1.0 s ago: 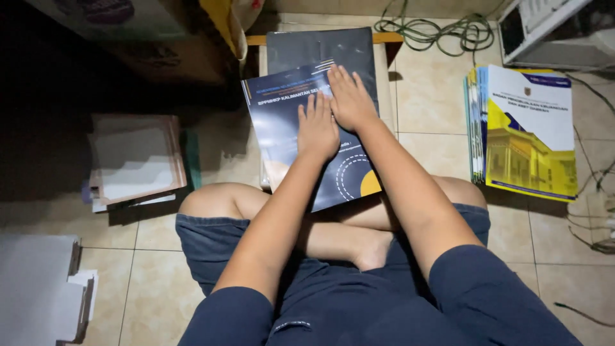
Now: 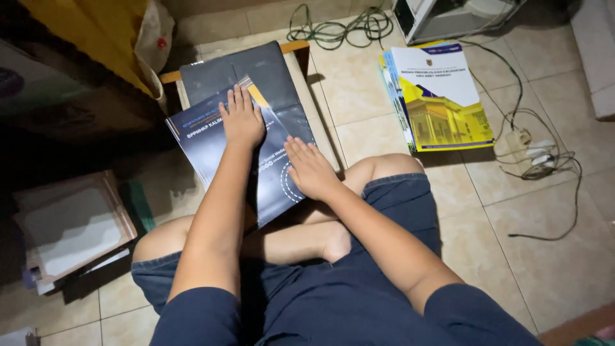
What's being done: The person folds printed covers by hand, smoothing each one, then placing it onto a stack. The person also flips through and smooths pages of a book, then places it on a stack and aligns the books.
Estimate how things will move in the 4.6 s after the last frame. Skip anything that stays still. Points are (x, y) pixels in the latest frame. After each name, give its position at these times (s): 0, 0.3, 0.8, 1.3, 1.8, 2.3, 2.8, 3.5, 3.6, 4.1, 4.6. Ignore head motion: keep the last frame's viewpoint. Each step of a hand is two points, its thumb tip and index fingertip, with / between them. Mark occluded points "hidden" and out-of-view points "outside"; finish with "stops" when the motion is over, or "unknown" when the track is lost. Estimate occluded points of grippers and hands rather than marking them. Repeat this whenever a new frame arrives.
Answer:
navy and yellow printed folder cover: (240, 156) (238, 156) (243, 155) (243, 155) (250, 155) (242, 156) (255, 153) (286, 148) (287, 151) (434, 87) (426, 90)
left hand: (259, 108)/(245, 89) (262, 119)/(253, 99) (257, 118)/(239, 99) (255, 117)/(239, 98) (259, 106)/(243, 89) (284, 139)/(275, 119) (286, 210)/(290, 174) (286, 199)/(281, 189) (289, 201)/(283, 189) (384, 139)/(383, 135) (407, 111)/(386, 111)
right hand: (289, 168)/(286, 145) (280, 158)/(280, 134) (274, 142)/(270, 119) (284, 153)/(277, 130) (268, 119)/(263, 97) (293, 164)/(291, 139) (301, 166)/(314, 154) (312, 216)/(318, 209) (344, 199)/(344, 205) (429, 158)/(433, 159) (461, 129)/(453, 152)

